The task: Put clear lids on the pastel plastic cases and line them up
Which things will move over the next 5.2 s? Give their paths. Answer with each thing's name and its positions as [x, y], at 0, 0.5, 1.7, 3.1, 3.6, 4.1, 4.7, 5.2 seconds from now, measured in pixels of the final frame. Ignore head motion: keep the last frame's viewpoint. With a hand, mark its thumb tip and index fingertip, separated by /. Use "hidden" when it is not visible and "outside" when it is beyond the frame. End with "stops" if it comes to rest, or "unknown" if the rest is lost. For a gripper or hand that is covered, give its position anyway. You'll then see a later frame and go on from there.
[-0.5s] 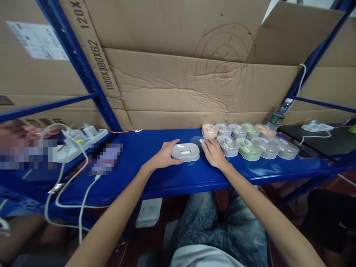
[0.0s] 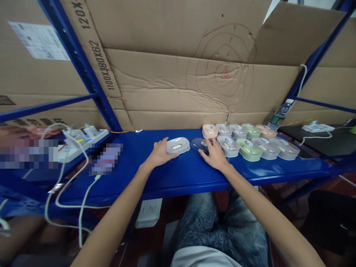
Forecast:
grey oval soap case: [178, 146] [191, 158] [191, 158] [192, 157] [188, 144] [186, 137] [172, 132] [157, 132]
clear oval lid: [200, 145] [192, 154] [192, 155] [192, 152] [188, 140] [185, 133] [172, 129] [157, 130]
grey soap case with clear lid: [228, 146] [228, 146] [228, 146] [228, 146] [228, 146] [228, 146] [196, 154] [175, 138]
green soap case with clear lid: [249, 150] [249, 150] [249, 150] [249, 150] [249, 150] [235, 151] [217, 152] [193, 135]
left hand: [179, 154]/[169, 138] [188, 168]/[185, 141] [188, 168]/[186, 143] [192, 167]/[194, 146] [194, 160]/[191, 142] [191, 153]/[190, 139] [179, 141]/[176, 132] [174, 140]/[169, 131]
right hand: [200, 150]/[202, 142] [194, 162]/[190, 149] [194, 164]/[188, 150] [196, 167]/[194, 146] [201, 161]/[202, 141] unknown

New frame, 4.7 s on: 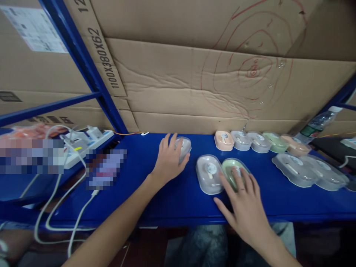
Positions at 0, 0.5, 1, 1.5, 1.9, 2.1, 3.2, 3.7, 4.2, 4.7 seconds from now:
grey oval soap case: [183, 148] [164, 142] [169, 142] [173, 142] stops
clear oval lid: [183, 145] [164, 139] [169, 139] [173, 138] stops
grey soap case with clear lid: [210, 174] [185, 148] [190, 141] stops
green soap case with clear lid: [235, 172] [206, 145] [209, 142] stops
grey soap case with clear lid: [295, 170] [295, 170] [295, 170] [256, 170] [221, 170] [203, 167] [154, 142] stops
grey soap case with clear lid: [327, 174] [327, 174] [327, 174] [285, 171] [246, 169] [225, 166] [148, 170] [141, 166] [134, 144] [136, 139]
left hand: [190, 155]/[186, 142] [183, 150]/[178, 137] [192, 148]/[186, 133] [190, 146]/[191, 135] [210, 165]/[211, 150] [215, 185]/[213, 168] [145, 165]/[147, 153] [156, 165]/[140, 159] [143, 148]/[125, 136] [150, 137]/[137, 128]
right hand: [217, 198]/[219, 173] [188, 162]/[193, 144] [256, 160]/[266, 138] unknown

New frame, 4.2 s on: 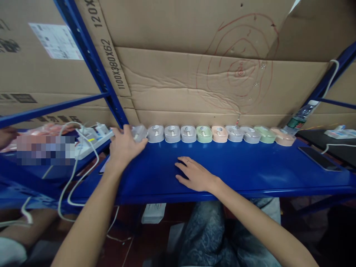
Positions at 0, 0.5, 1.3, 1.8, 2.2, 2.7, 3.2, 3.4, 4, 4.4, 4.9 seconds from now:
peach oval soap case: [283, 137] [283, 137] [283, 137] [283, 137] [280, 135] [261, 155] [212, 164] [215, 168] [210, 160] [209, 160] [222, 146]
clear oval lid: [284, 134] [284, 134] [284, 134] [284, 134] [280, 133] [261, 153] [211, 161] [215, 162] [251, 154] stops
left hand: [147, 139]/[130, 129] [152, 133]/[139, 125] [143, 129]/[137, 128] [167, 132]/[164, 124] [180, 140]/[174, 130] [192, 143]/[190, 130] [211, 177]/[213, 149] [209, 177]/[212, 147] [207, 172]/[208, 149] [206, 173]/[207, 147] [204, 174]/[205, 143]
right hand: [176, 177]/[175, 164] [176, 177]/[174, 165] [176, 177]/[175, 165] [225, 146]/[226, 132] [276, 143]/[283, 135] [259, 163]/[263, 153] [211, 175]/[207, 156] [217, 168]/[214, 152] [220, 165]/[220, 146] [206, 169]/[204, 153] [228, 141]/[218, 143]

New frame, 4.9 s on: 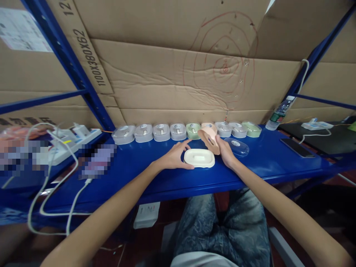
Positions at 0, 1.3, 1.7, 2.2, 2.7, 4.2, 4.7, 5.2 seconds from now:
peach oval soap case: [210, 140] [198, 155] [200, 156] [200, 157] [200, 157] [132, 153] [138, 154] [138, 154]
clear oval lid: [238, 147] [237, 146] [217, 147] [200, 153] [200, 154] [132, 150] [138, 150] [138, 150]
green oval soap case: [252, 129] [252, 129] [252, 129] [252, 129] [252, 129] [250, 145] [201, 160] [198, 155]
clear oval lid: [252, 127] [252, 127] [252, 127] [252, 127] [252, 127] [251, 143] [202, 157] [238, 145]
left hand: [194, 169]/[194, 139] [195, 166]/[195, 142] [197, 167]/[194, 139] [196, 168]/[195, 140] [196, 168]/[196, 141] [169, 154]/[165, 140] [202, 173]/[202, 143] [198, 168]/[197, 145]
right hand: [216, 136]/[207, 138] [235, 152]/[234, 141] [215, 155]/[212, 140] [201, 164]/[195, 148] [200, 167]/[196, 149] [247, 150]/[253, 139] [201, 170]/[199, 152] [235, 148]/[239, 139]

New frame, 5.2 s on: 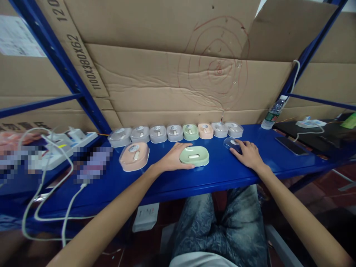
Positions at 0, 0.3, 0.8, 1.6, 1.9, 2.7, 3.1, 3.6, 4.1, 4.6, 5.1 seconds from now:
green oval soap case: [194, 156] [194, 156] [197, 143] [203, 140] [194, 154] [197, 161] [197, 165] [195, 163] stops
clear oval lid: [234, 145] [236, 146] [236, 146] [236, 146] [236, 146] [231, 145] [194, 157] [194, 159] [195, 158] [200, 157] [199, 159]
left hand: [194, 169]/[194, 146] [192, 170]/[193, 144] [192, 170]/[187, 137] [191, 170]/[189, 139] [191, 170]/[189, 141] [193, 172]/[195, 149] [195, 172]/[193, 144] [195, 171]/[195, 149] stops
right hand: [231, 148]/[236, 139] [202, 163]/[200, 141] [200, 143]/[198, 142] [210, 135]/[201, 139] [195, 164]/[194, 148] [227, 150]/[228, 140] [193, 164]/[189, 150] [193, 165]/[192, 152] [193, 168]/[192, 152] [197, 165]/[193, 152] [196, 166]/[193, 152]

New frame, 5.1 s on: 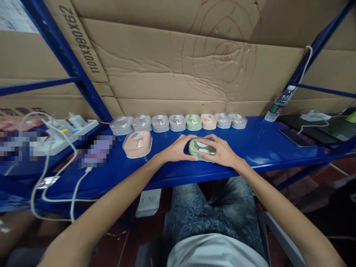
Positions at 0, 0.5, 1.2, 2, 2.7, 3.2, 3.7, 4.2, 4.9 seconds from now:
green oval soap case: [201, 150] [200, 149] [198, 148] [171, 144] [162, 141] [157, 141] stops
clear oval lid: [203, 147] [202, 146] [198, 145] [171, 140] [162, 136] [157, 137] stops
grey oval soap case: [238, 121] [238, 121] [238, 121] [236, 120] [235, 136] [204, 149] [204, 146] [200, 147] [215, 129]
clear oval lid: [238, 118] [238, 118] [238, 118] [236, 118] [235, 133] [207, 144] [231, 134] [243, 135] [243, 135]
left hand: [198, 160]/[201, 138] [199, 162]/[200, 141] [199, 161]/[199, 133] [173, 148]/[172, 140] [162, 149]/[170, 138] [204, 155]/[204, 133] [203, 157]/[203, 134] [201, 158]/[202, 134] [199, 160]/[197, 127]
right hand: [200, 154]/[196, 140] [199, 155]/[195, 138] [197, 149]/[197, 135] [236, 125]/[244, 113] [234, 140]/[237, 129] [207, 157]/[201, 139] [229, 141]/[230, 130] [200, 161]/[195, 140] [217, 121]/[211, 125]

